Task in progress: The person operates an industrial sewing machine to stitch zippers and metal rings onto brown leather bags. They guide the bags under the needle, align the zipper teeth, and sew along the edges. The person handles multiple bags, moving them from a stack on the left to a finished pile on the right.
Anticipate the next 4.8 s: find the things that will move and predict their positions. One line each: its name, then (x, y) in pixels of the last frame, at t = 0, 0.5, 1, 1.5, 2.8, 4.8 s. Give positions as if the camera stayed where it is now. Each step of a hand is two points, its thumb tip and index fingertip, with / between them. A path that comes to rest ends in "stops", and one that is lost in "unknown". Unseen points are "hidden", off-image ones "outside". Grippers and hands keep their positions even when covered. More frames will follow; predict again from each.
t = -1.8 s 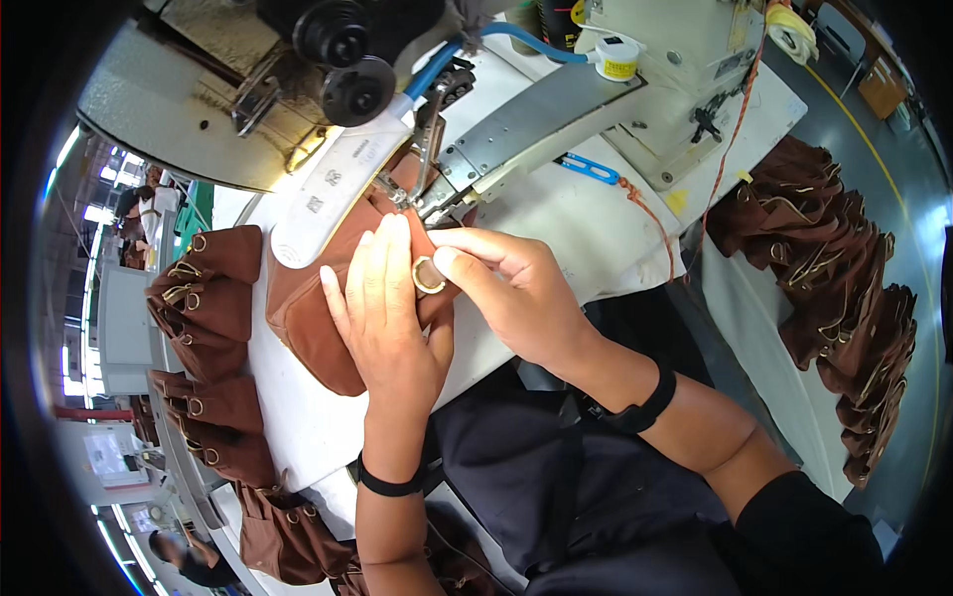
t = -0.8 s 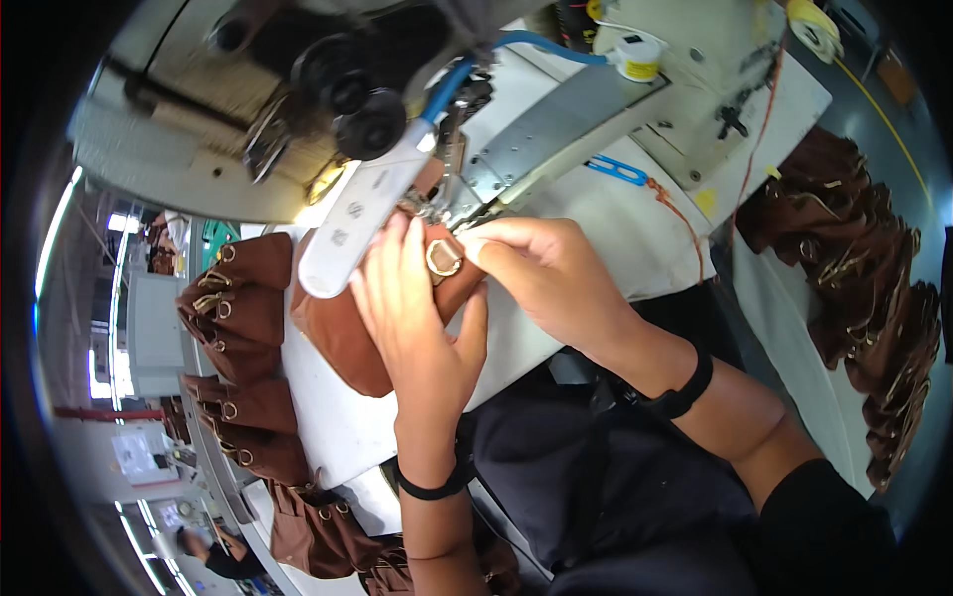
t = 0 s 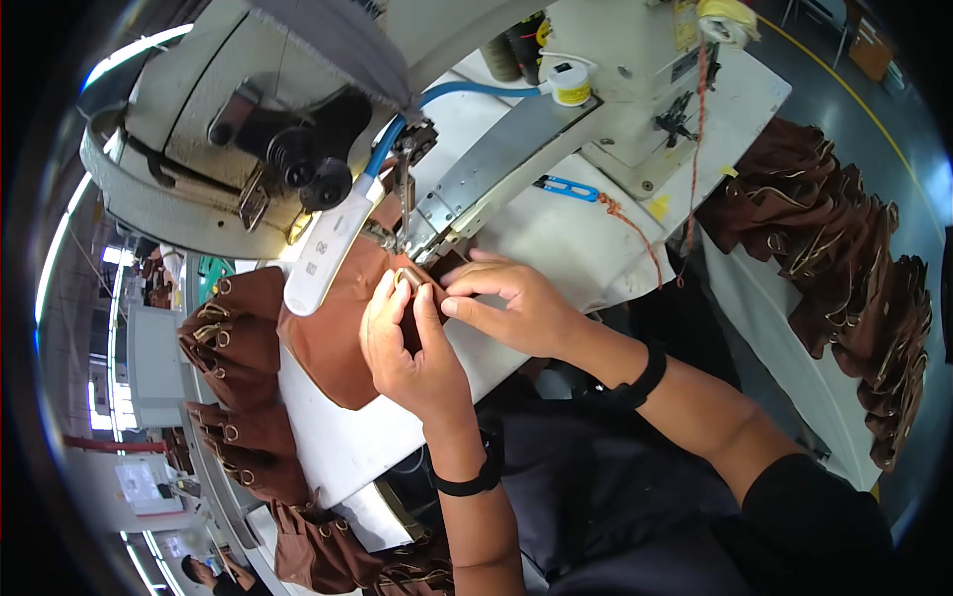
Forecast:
brown leather handbag: (354, 317) (341, 328) (344, 316) (345, 303) (366, 304) (341, 286)
left hand: (420, 293)/(403, 285) (413, 294)/(408, 289) (406, 281)/(407, 278) (390, 268)/(386, 262) (428, 318)/(414, 277) (419, 302)/(408, 254)
right hand: (451, 308)/(446, 299) (451, 305)/(454, 313) (445, 294)/(439, 300) (426, 270)/(437, 290) (436, 260)/(423, 280) unknown

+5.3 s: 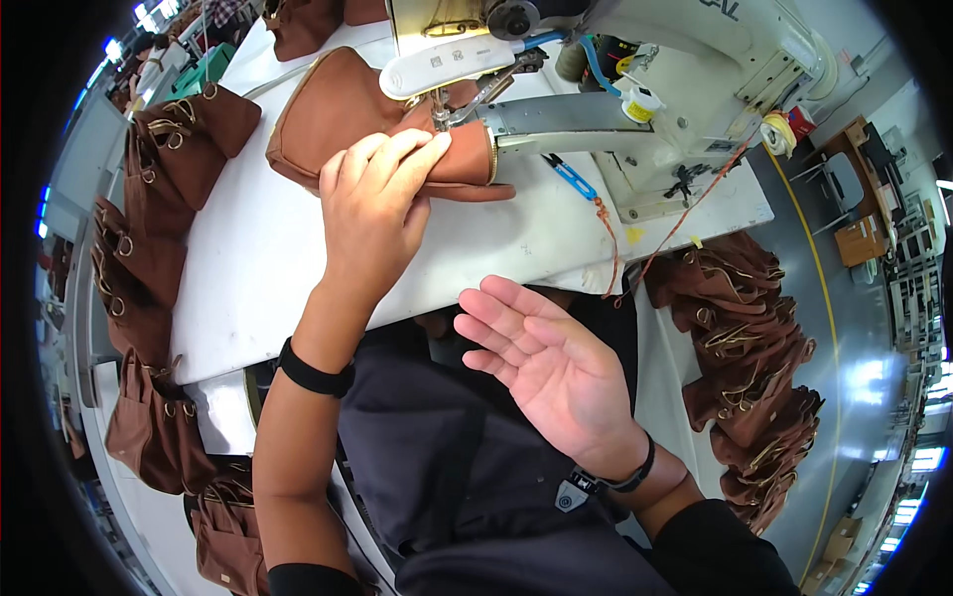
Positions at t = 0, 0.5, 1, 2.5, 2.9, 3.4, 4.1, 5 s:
right hand: (538, 319)/(482, 281) (517, 326)/(483, 281) (486, 350)/(469, 312) (834, 415)/(802, 417) (494, 145)/(465, 138) (472, 143)/(495, 134) (475, 132)/(492, 127) (474, 130)/(487, 123)

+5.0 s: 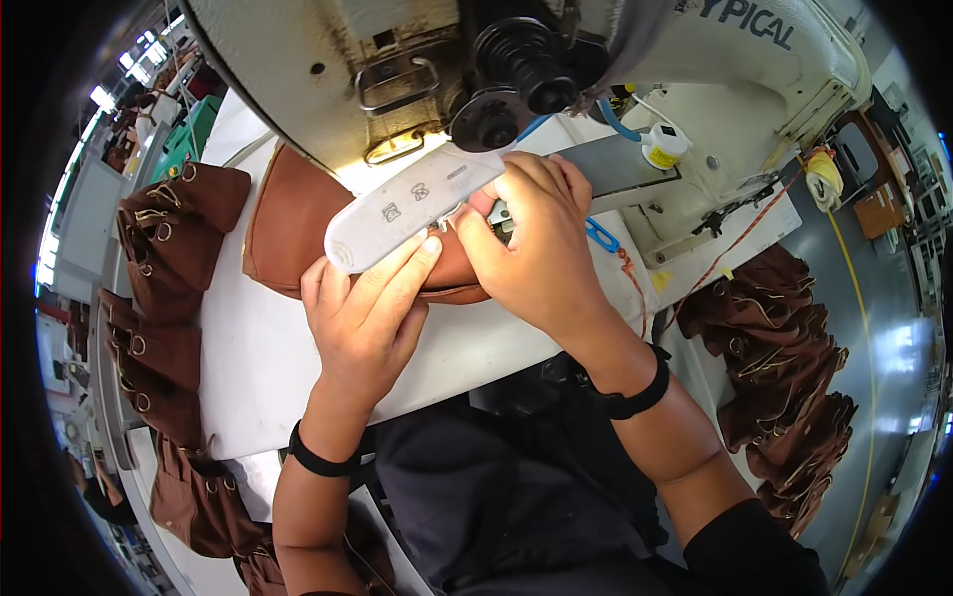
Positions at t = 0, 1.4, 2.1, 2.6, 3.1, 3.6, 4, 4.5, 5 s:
brown leather handbag: (328, 231) (323, 231) (324, 237) (405, 227) (434, 197) (443, 175) (446, 167) (456, 165) (444, 167)
left hand: (409, 291)/(431, 247) (399, 288)/(422, 247) (397, 289)/(420, 238) (464, 289)/(397, 213) (408, 264)/(412, 224) (412, 245)/(405, 226) (419, 260)/(414, 237) (413, 273)/(415, 245) (425, 281)/(420, 255)
right hand: (471, 209)/(485, 199) (472, 209)/(486, 201) (471, 206)/(483, 205) (481, 204)/(494, 207) (460, 179)/(469, 161) (440, 194)/(475, 185) (479, 263)/(472, 251) (438, 265)/(424, 280) (446, 258)/(432, 275)

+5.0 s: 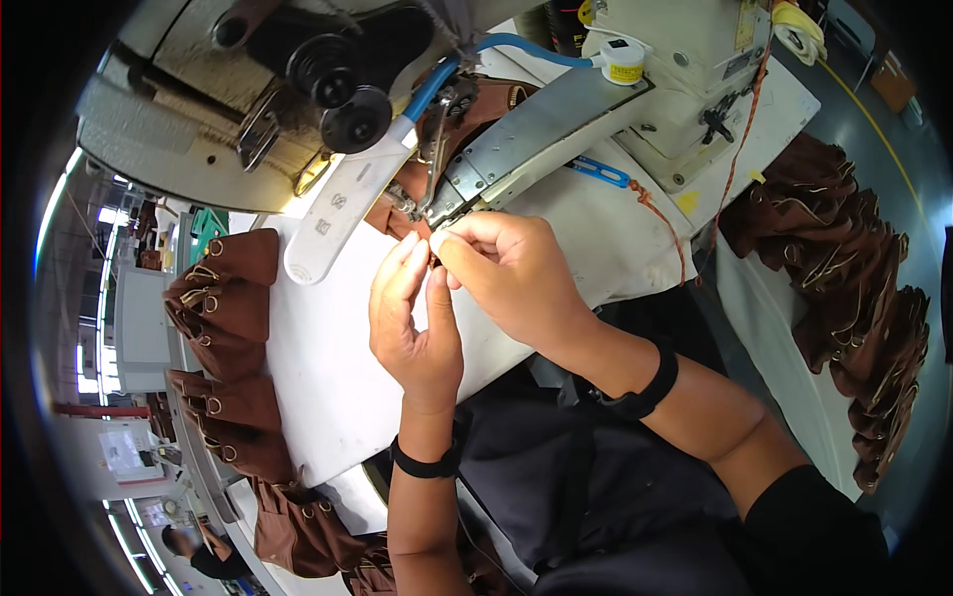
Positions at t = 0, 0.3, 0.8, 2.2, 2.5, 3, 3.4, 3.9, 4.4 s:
brown leather handbag: (417, 164) (421, 172) (435, 164) (412, 171) (413, 160) (406, 160) (403, 182) (421, 188) (418, 181)
left hand: (438, 273)/(424, 250) (439, 269)/(419, 248) (431, 260)/(417, 239) (460, 237)/(403, 211) (464, 231)/(402, 211) (426, 231)/(387, 207) (394, 263)/(409, 234) stops
right hand: (445, 246)/(439, 265) (443, 249)/(440, 267) (434, 232)/(433, 256) (424, 191)/(439, 212) (418, 192)/(438, 214) (411, 188)/(435, 208) (425, 191)/(437, 211) stops

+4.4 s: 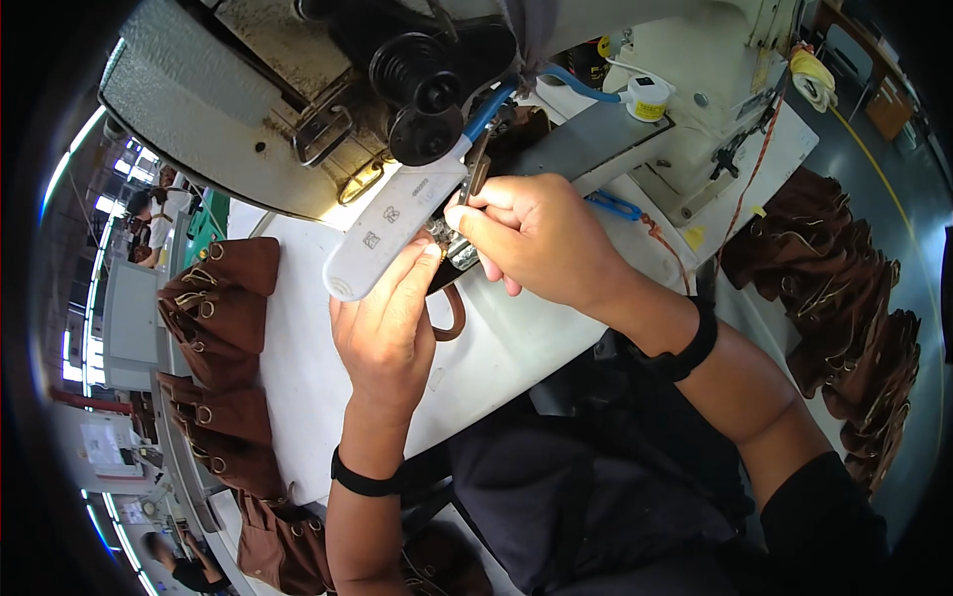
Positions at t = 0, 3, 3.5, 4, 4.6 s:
brown leather handbag: (444, 201) (435, 214) (438, 213) (442, 214) (419, 249)
left hand: (408, 283)/(433, 252) (417, 266)/(426, 248) (423, 265)/(431, 244) (423, 271)/(430, 249) (398, 260)/(402, 214)

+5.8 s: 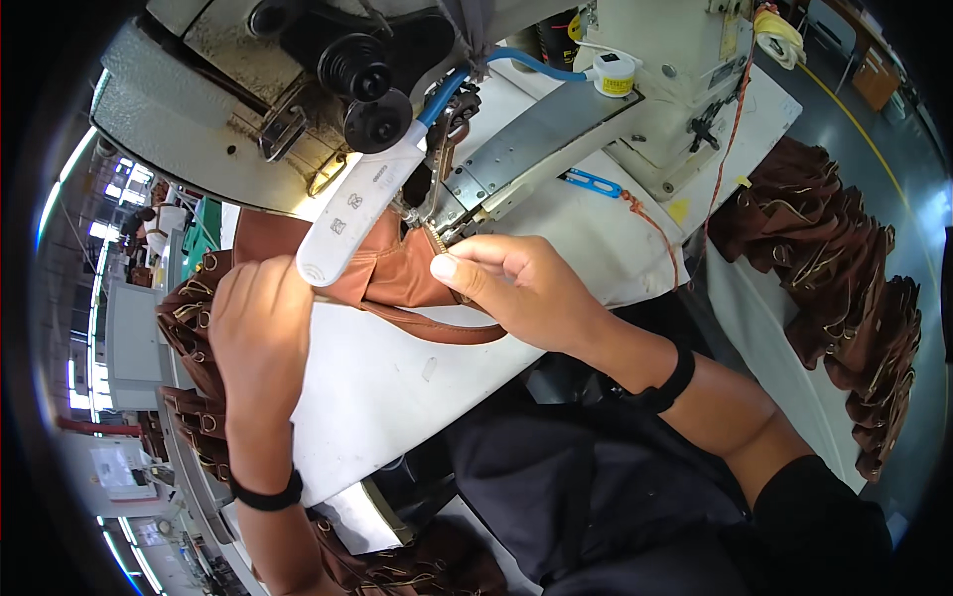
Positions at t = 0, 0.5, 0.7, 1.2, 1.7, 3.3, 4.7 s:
brown leather handbag: (372, 265) (372, 308) (371, 332) (440, 389) (448, 380) (425, 374) (443, 360)
left hand: (301, 288)/(299, 260) (298, 292)/(279, 276) (265, 273)/(255, 270) (384, 256)/(394, 255) (409, 244)/(415, 221) (383, 208)/(403, 188) (401, 201)/(400, 179)
right hand: (443, 268)/(442, 288) (447, 270)/(439, 289) (427, 267)/(413, 288) (479, 325)/(483, 344) (442, 262)/(438, 264) (462, 280)/(468, 290) (566, 368)/(570, 368)

